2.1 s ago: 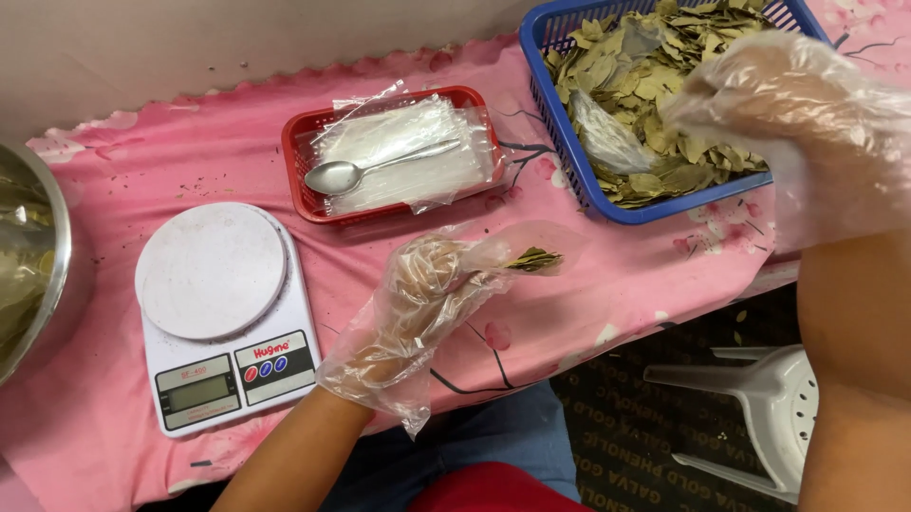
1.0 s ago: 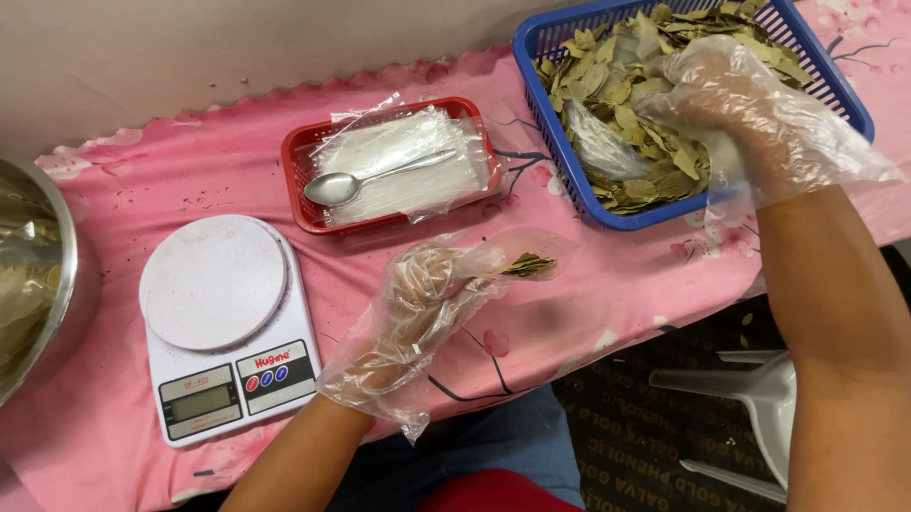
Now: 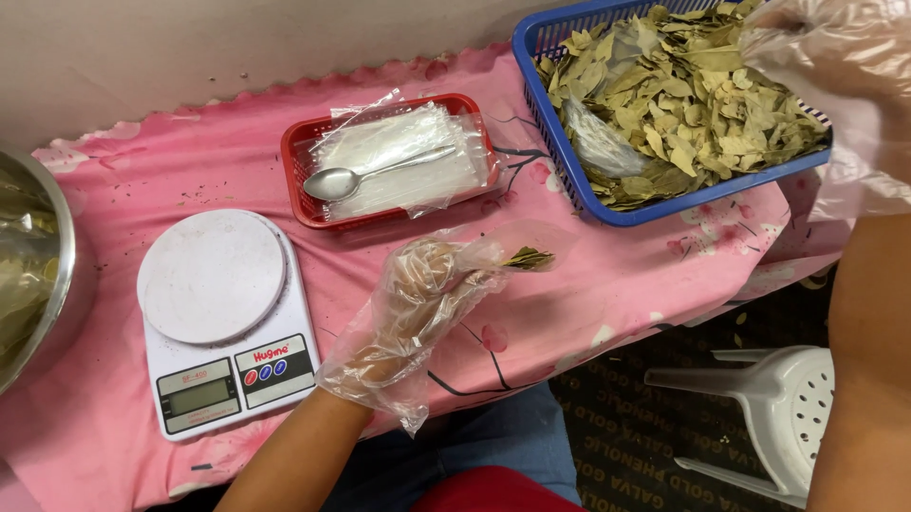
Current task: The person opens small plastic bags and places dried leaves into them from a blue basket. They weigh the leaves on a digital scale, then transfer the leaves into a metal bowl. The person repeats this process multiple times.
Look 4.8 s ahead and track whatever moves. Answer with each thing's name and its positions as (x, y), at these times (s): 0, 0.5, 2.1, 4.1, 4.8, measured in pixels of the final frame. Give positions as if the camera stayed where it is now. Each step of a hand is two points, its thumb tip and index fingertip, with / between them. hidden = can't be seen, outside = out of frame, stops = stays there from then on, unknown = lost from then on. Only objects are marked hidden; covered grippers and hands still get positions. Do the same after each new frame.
small clear plastic bag with dried leaves: (525, 256) (525, 255) (475, 255) (490, 265) (468, 280)
dried bay leaf: (752, 28) (599, 156) hidden hidden hidden
left hand: (383, 300)/(389, 285) (407, 293)/(423, 283) (470, 298)/(454, 233) (466, 294)/(476, 262) (424, 303)/(444, 253)
right hand: (759, 62)/(750, 52) (654, 128)/(639, 137) (508, 231)/(506, 228) (520, 227)/(547, 246) (485, 263)/(482, 240)

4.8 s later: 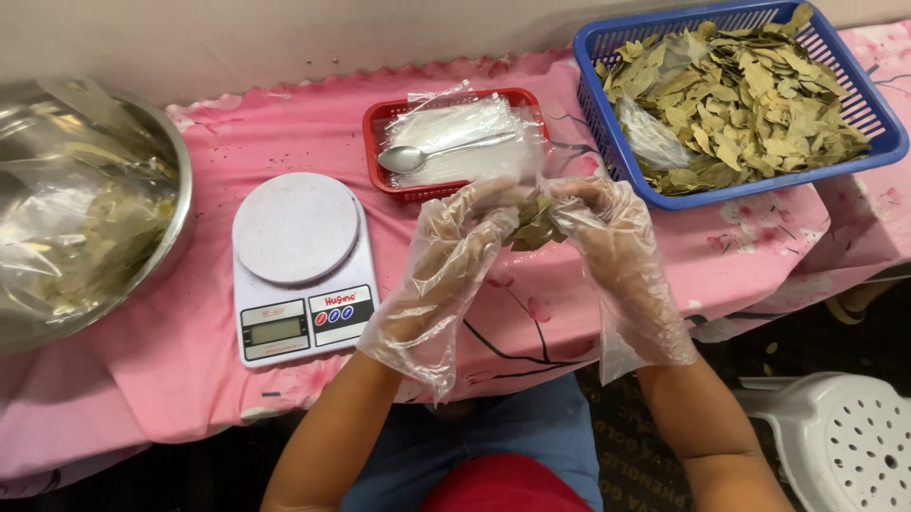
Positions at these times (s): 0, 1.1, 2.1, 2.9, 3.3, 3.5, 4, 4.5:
small clear plastic bag with dried leaves: (531, 220) (199, 372) (227, 289) (188, 286) (200, 250) (185, 258) (206, 247) (212, 245)
left hand: (497, 229)/(515, 193) (283, 344)/(284, 328) (332, 341)/(327, 301) (258, 353)/(216, 310) (255, 347)/(227, 317) (290, 353)/(275, 322) (334, 348)/(325, 300) (338, 352)/(324, 300)
right hand: (545, 212)/(543, 192) (311, 318)/(312, 306) (349, 238)/(347, 253) (320, 240)/(320, 249) (309, 207)/(318, 214) (319, 209)/(328, 224) (346, 204)/(327, 191) (336, 199)/(327, 200)

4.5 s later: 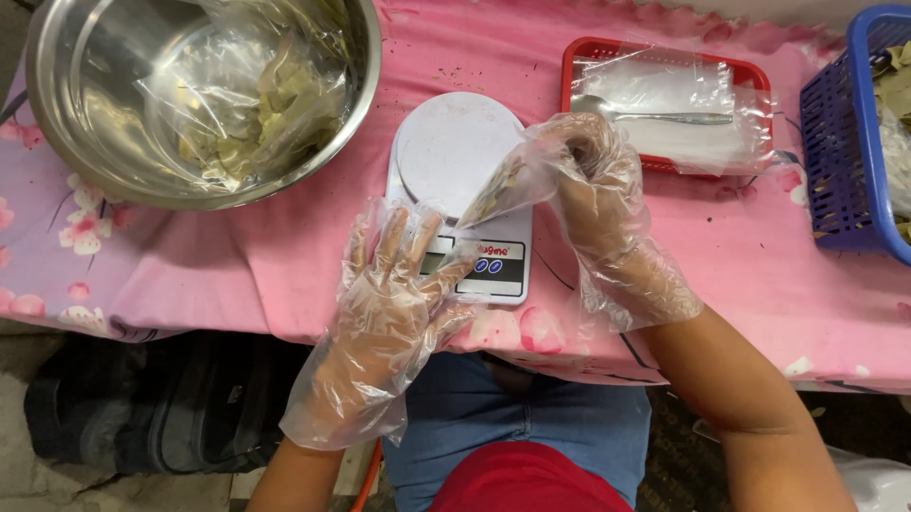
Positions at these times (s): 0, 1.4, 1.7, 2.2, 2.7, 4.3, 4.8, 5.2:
small clear plastic bag with dried leaves: (501, 185) (389, 14) outside (321, 52) (336, 63) stops
left hand: (473, 311)/(476, 253) (407, 292)/(382, 224) (402, 294)/(386, 226) (402, 291)/(372, 217) (286, 390)/(408, 232) (509, 313)/(751, 138) (675, 239)/(847, 313) (626, 207)/(757, 228)
right hand: (543, 150)/(528, 147) outside/(438, 15) outside/(442, 28) (336, 56)/(356, 87) (506, 205)/(492, 210) (785, 337)/(707, 270) (768, 282)/(738, 234) (751, 234)/(725, 236)

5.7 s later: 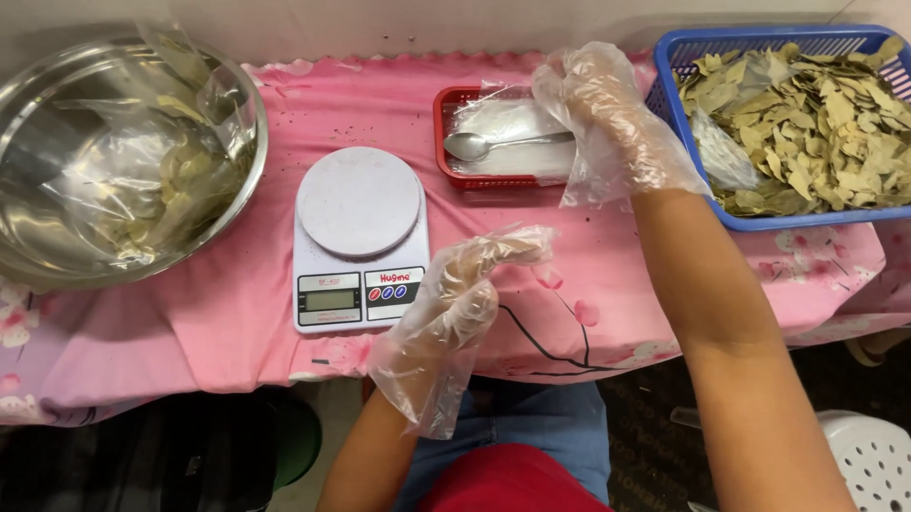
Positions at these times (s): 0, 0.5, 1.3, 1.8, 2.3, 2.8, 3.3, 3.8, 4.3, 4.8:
empty clear plastic bag: (534, 114) (531, 86) (508, 84) (529, 68) (563, 69) (546, 125) (553, 127) (553, 131) (554, 133) (560, 140)
left hand: (492, 293)/(538, 245) (441, 315)/(387, 254) (401, 309)/(363, 234) (458, 262)/(435, 195) (531, 108)/(537, 88) (525, 137)/(528, 141) (529, 118)/(510, 129) (533, 125)/(515, 140) (526, 134)/(522, 133) (533, 146)/(522, 147)
right hand: (570, 79)/(564, 87) (566, 66)/(559, 74) (532, 54)/(546, 43) (557, 45)/(569, 65) (611, 76)/(618, 82) (554, 119)/(550, 113) (574, 144)/(569, 134) (578, 155)/(577, 134) (572, 144)/(576, 111) (579, 153)/(593, 109)

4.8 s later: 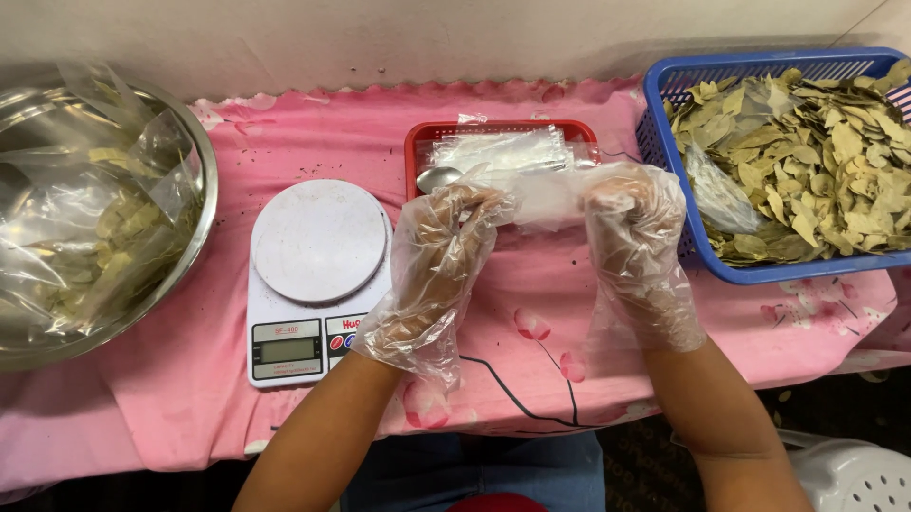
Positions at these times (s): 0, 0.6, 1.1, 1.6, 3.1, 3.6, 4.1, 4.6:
empty clear plastic bag: (544, 198) (542, 200) (538, 199) (541, 185) (525, 191) (540, 193) (541, 193) (560, 239)
metal spoon: (488, 174) (488, 174) (488, 174) (488, 174) (515, 133) (734, 74) (743, 66) (656, 178)
left hand: (514, 203)/(503, 201) (514, 217)/(513, 198) (523, 222)/(519, 207) (483, 211)/(491, 200) (453, 252)/(468, 208) (479, 229)/(476, 212) (506, 215)/(484, 204) (517, 253)/(533, 242)
right hand: (566, 211)/(579, 168) (587, 196)/(572, 211) (544, 200)/(565, 204) (612, 178)/(576, 173) (547, 109)/(551, 116) (710, 29)/(718, 70) (657, 113)/(681, 120) (647, 186)/(677, 128)

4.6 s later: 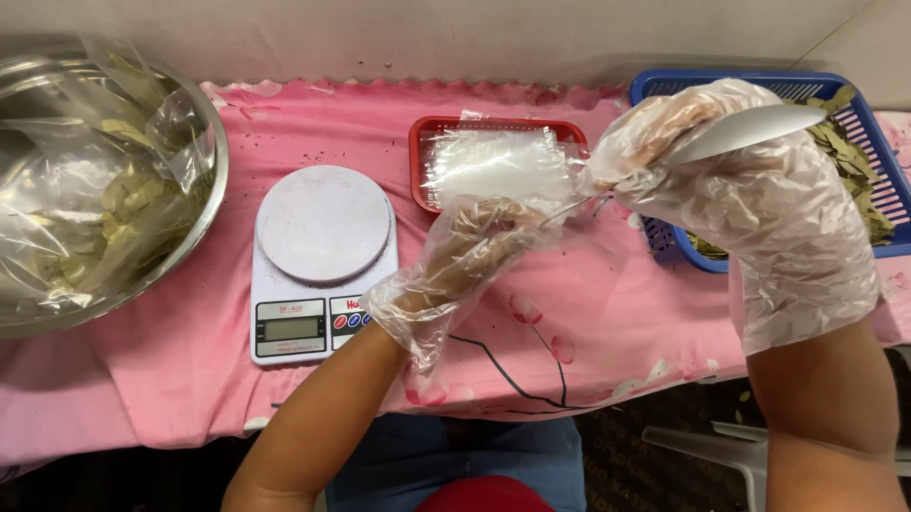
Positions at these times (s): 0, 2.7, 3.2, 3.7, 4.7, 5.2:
empty clear plastic bag: (558, 222) (576, 232) (566, 251) (553, 265) (580, 249) (611, 288)
metal spoon: (641, 174) (594, 239) (630, 227) (618, 239) (787, 107) (531, 167)
left hand: (518, 234)/(533, 224) (525, 212)/(543, 168) (542, 272)/(559, 248) (539, 288)/(544, 297) (539, 270)/(559, 274) (580, 295)/(572, 314)
right hand: (635, 178)/(663, 126) (612, 222)/(605, 213) (621, 228)/(637, 221) (641, 217)/(622, 221) (864, 68)/(865, 85) (526, 175)/(522, 160)

